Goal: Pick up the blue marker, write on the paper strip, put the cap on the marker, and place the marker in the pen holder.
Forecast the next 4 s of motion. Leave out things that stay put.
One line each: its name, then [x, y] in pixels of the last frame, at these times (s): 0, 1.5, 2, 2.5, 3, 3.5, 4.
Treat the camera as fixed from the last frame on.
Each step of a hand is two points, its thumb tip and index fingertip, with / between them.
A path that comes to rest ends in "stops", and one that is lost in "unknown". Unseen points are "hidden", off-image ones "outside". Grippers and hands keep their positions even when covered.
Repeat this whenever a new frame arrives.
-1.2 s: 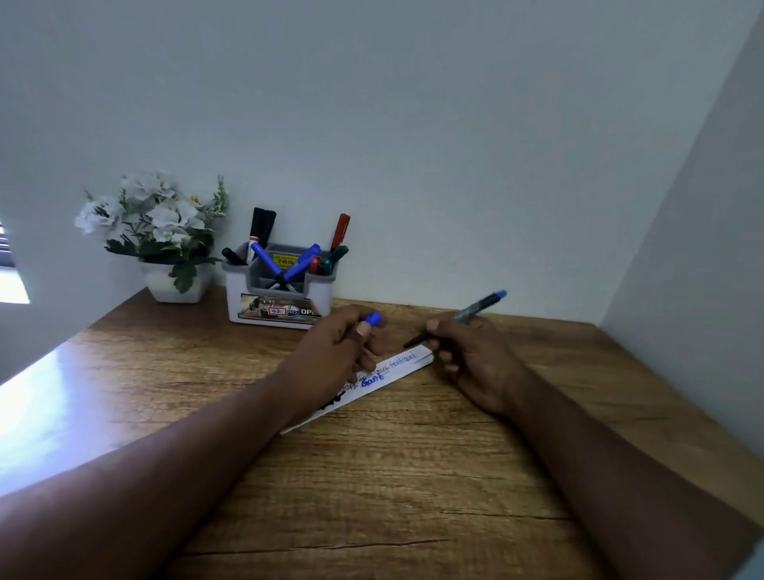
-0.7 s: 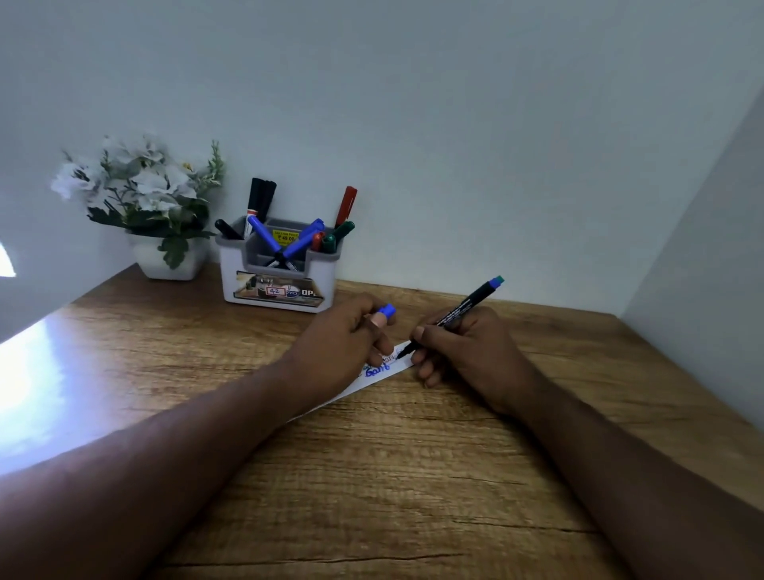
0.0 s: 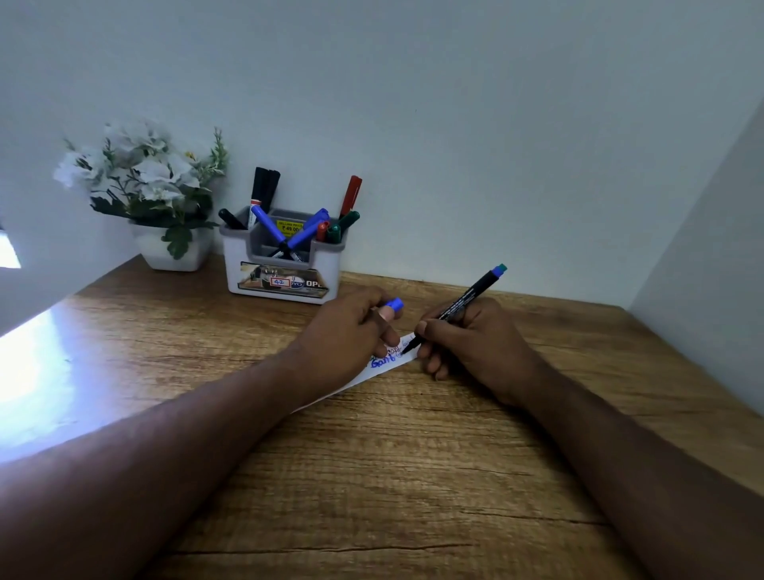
blue marker with black barrel: [457, 307] [467, 301] [466, 301] [475, 298] [464, 302] [486, 282] [445, 296]
blue marker cap: [392, 307] [394, 309] [393, 308] [393, 309] [387, 318] [385, 322] [387, 328]
left hand: [388, 300]/[404, 302] [393, 302]/[406, 309] [392, 304]/[406, 308] [392, 304]/[406, 305] [399, 318]/[405, 306] [405, 331]/[406, 311] [408, 338]/[405, 280]
right hand: [421, 325]/[415, 338] [432, 319]/[427, 333] [432, 319]/[427, 333] [442, 314]/[436, 328] [430, 316]/[424, 331] [451, 277]/[432, 296] [404, 302]/[404, 333]

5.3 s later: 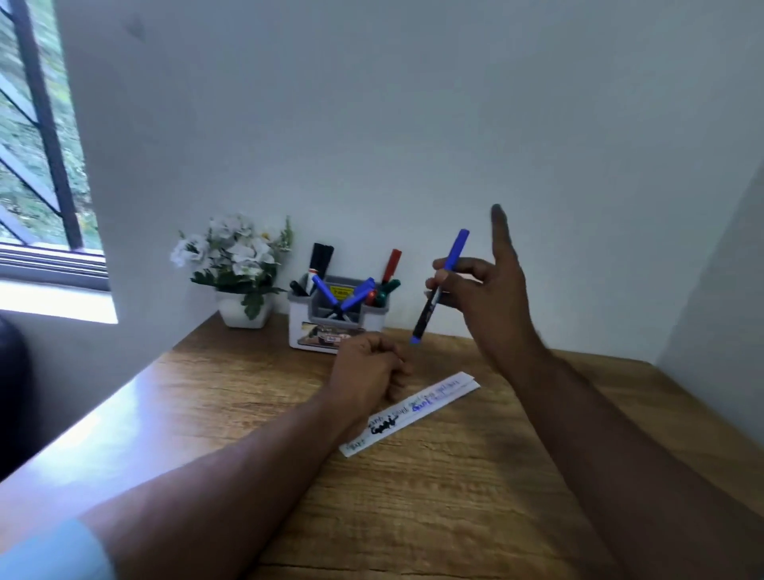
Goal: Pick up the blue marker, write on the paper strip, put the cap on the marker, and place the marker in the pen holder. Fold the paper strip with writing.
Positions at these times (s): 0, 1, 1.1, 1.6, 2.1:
blue marker with black barrel: [432, 300] [344, 295] stops
blue marker cap: [457, 249] [359, 278] stops
white paper strip with writing: [411, 410] [411, 410] [411, 410] [438, 384] [424, 402]
left hand: [394, 366]/[406, 359] [396, 370]/[410, 366] [402, 372]/[416, 370] [438, 383]/[428, 381] [422, 390]/[411, 391]
right hand: [441, 278]/[479, 212] [396, 292]/[391, 291] [420, 333]/[414, 335] [437, 380]/[429, 383] [443, 378]/[435, 377]

